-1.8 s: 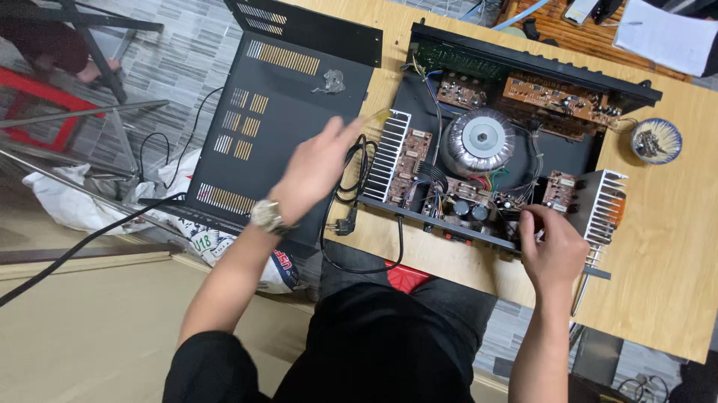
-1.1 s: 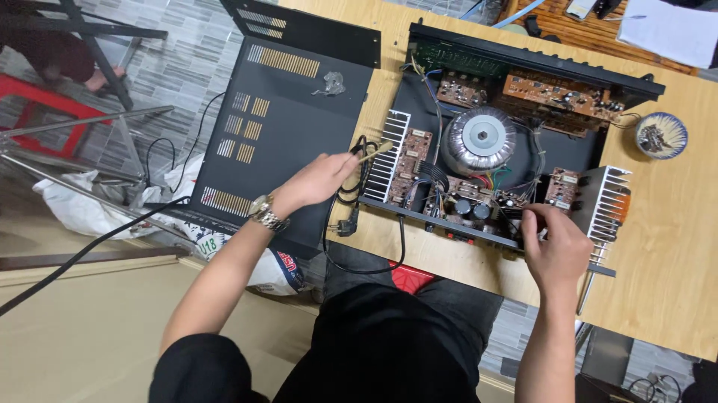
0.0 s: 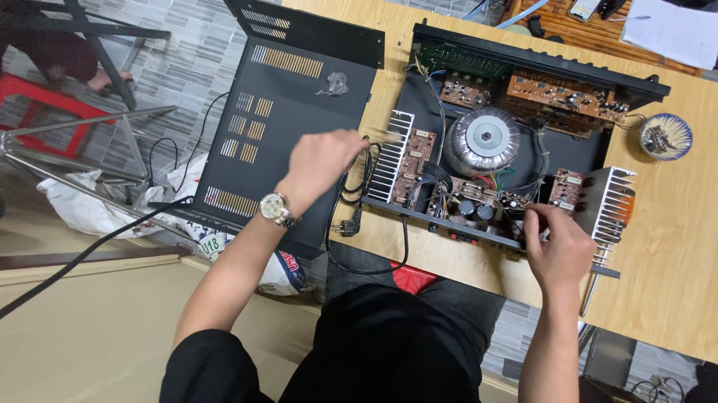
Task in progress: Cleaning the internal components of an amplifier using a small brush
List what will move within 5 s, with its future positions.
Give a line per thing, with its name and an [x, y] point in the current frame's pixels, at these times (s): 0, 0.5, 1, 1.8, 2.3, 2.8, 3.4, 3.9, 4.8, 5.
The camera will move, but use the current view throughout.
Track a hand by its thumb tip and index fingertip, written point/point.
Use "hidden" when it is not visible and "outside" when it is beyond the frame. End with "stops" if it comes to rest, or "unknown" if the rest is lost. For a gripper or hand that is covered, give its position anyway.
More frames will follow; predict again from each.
small white-handled brush with yellow bristles: [352, 142] [348, 131] [353, 129] [367, 127] [347, 137] [322, 148] [349, 177] [341, 167] [355, 154] [350, 157]
left hand: [368, 145]/[354, 148] [366, 132]/[347, 135] [380, 130]/[364, 129] [386, 130]/[369, 127] [353, 143]/[356, 139] [338, 151]/[321, 151] [368, 187]/[351, 183] [359, 180]/[351, 170] [376, 162]/[363, 169] [364, 167]/[366, 162]
right hand: [535, 211]/[529, 211] [536, 210]/[530, 210] [537, 210]/[531, 209] [544, 207]/[539, 205] [545, 206]/[540, 206] [546, 207]/[542, 205] [535, 213]/[531, 212] [537, 211]/[534, 209] [552, 205]/[547, 203] [547, 206]/[545, 201]

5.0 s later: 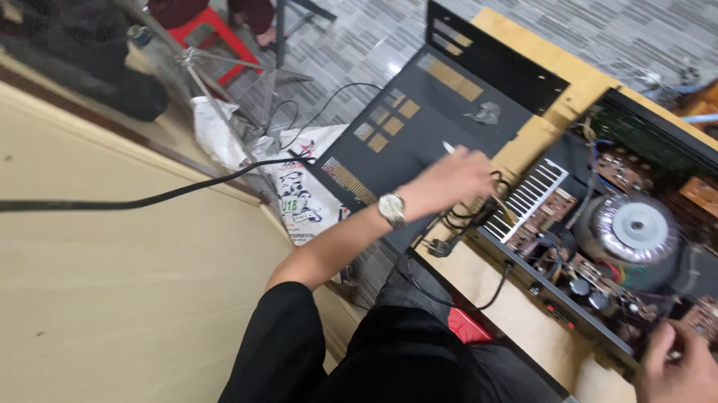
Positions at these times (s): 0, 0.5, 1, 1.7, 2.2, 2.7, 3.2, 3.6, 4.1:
small white-handled brush with yellow bristles: [480, 184] [476, 179] [471, 164] [485, 168] [484, 164] [488, 164] [495, 157] [496, 150] [485, 137]
left hand: [489, 199]/[494, 194] [491, 190]/[470, 188] [483, 178]/[469, 168] [499, 180]/[485, 172] [501, 173]/[484, 168] [502, 165]/[479, 168] [510, 154]/[484, 161] [509, 154]/[488, 155] [499, 142]/[483, 143]

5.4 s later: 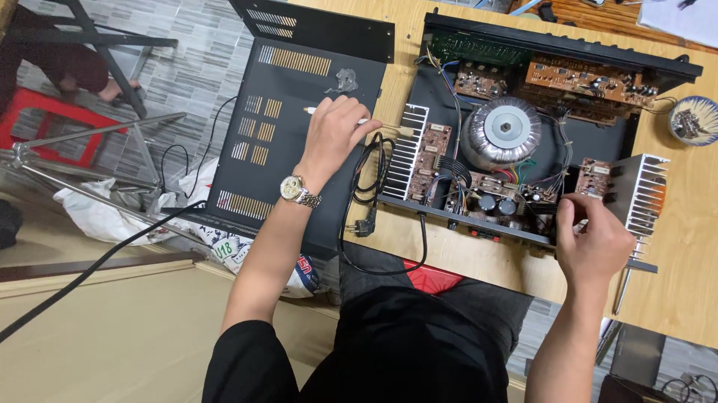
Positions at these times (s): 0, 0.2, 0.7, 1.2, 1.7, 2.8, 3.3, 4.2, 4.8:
small white-handled brush with yellow bristles: [360, 121] [361, 121] [351, 116] [348, 116] [342, 110] [346, 112] [474, 222] [541, 141] [525, 153]
left hand: [381, 122]/[363, 125] [385, 123]/[365, 126] [375, 115]/[356, 121] [373, 115]/[353, 122] [366, 104]/[347, 115] [364, 109]/[352, 109] [484, 224]/[476, 219] [480, 209]/[458, 204] [474, 205]/[456, 206]
right hand: [571, 199]/[567, 198] [572, 200]/[567, 200] [571, 200]/[566, 200] [569, 199]/[564, 200] [570, 199]/[565, 200] [563, 201]/[562, 198] [472, 236]/[471, 215] [559, 164]/[559, 161] [540, 174]/[540, 170]

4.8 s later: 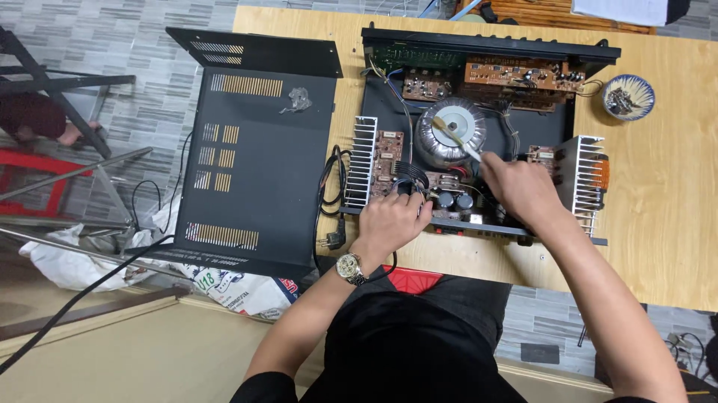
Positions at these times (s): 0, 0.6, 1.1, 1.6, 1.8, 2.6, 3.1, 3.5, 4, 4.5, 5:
small white-handled brush with yellow bristles: [471, 151] [493, 135] [494, 133] [489, 143] [491, 145] [488, 147] [495, 144] [506, 137] [497, 144] [489, 151] [496, 146]
right hand: [487, 169]/[487, 165] [508, 146]/[518, 154] [503, 146]/[514, 152] [493, 158]/[503, 166] [507, 157]/[515, 164] [504, 156]/[513, 161] [510, 156]/[519, 159] [519, 149]/[531, 157] [511, 158]/[520, 164] [503, 163]/[512, 168] [513, 154]/[516, 160]

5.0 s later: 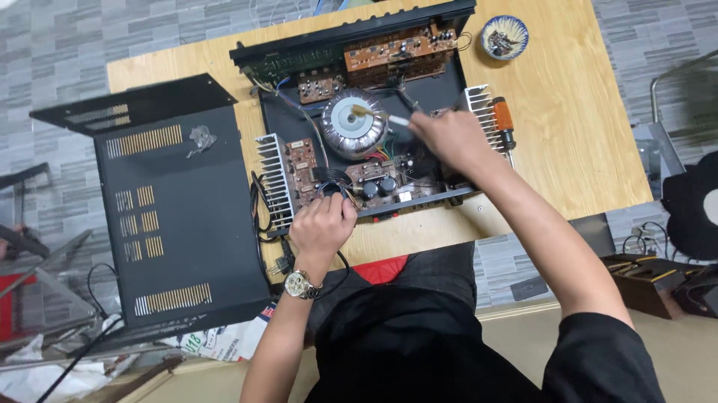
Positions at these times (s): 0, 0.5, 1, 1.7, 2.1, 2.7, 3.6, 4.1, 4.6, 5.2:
small white-handled brush with yellow bristles: [398, 121] [395, 115] [399, 119] [392, 116] [387, 101] [366, 90] [306, 61] [365, 52] [322, 62] [336, 55]
left hand: [346, 204]/[337, 212] [349, 202]/[340, 211] [375, 220]/[350, 206] [373, 223]/[355, 211] [367, 226]/[352, 213] [365, 226]/[356, 206] [369, 224]/[354, 205] stops
right hand: [415, 124]/[421, 129] [412, 124]/[421, 124] [414, 129]/[423, 126] [406, 127]/[411, 118] [401, 112]/[412, 110] [383, 93]/[383, 87] [324, 61]/[312, 56] [388, 50]/[377, 40] [345, 96]/[325, 76] [349, 62]/[340, 64]

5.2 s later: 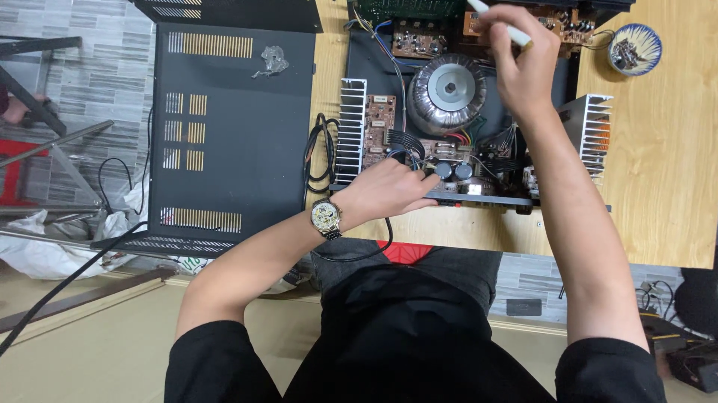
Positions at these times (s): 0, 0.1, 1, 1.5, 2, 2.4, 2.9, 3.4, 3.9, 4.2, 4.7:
small white-handled brush with yellow bristles: [482, 8] [498, 9] [521, 8] [476, 14] [466, 32] [485, 13] [494, 9] outside [460, 5] [445, 4] [420, 7]
right hand: [496, 20]/[481, 20] [514, 12]/[490, 3] outside/[513, 14] [495, 19]/[479, 11] [484, 29]/[472, 26] [502, 12]/[490, 8] [509, 1]/[501, 1] outside outside outside [442, 8]/outside

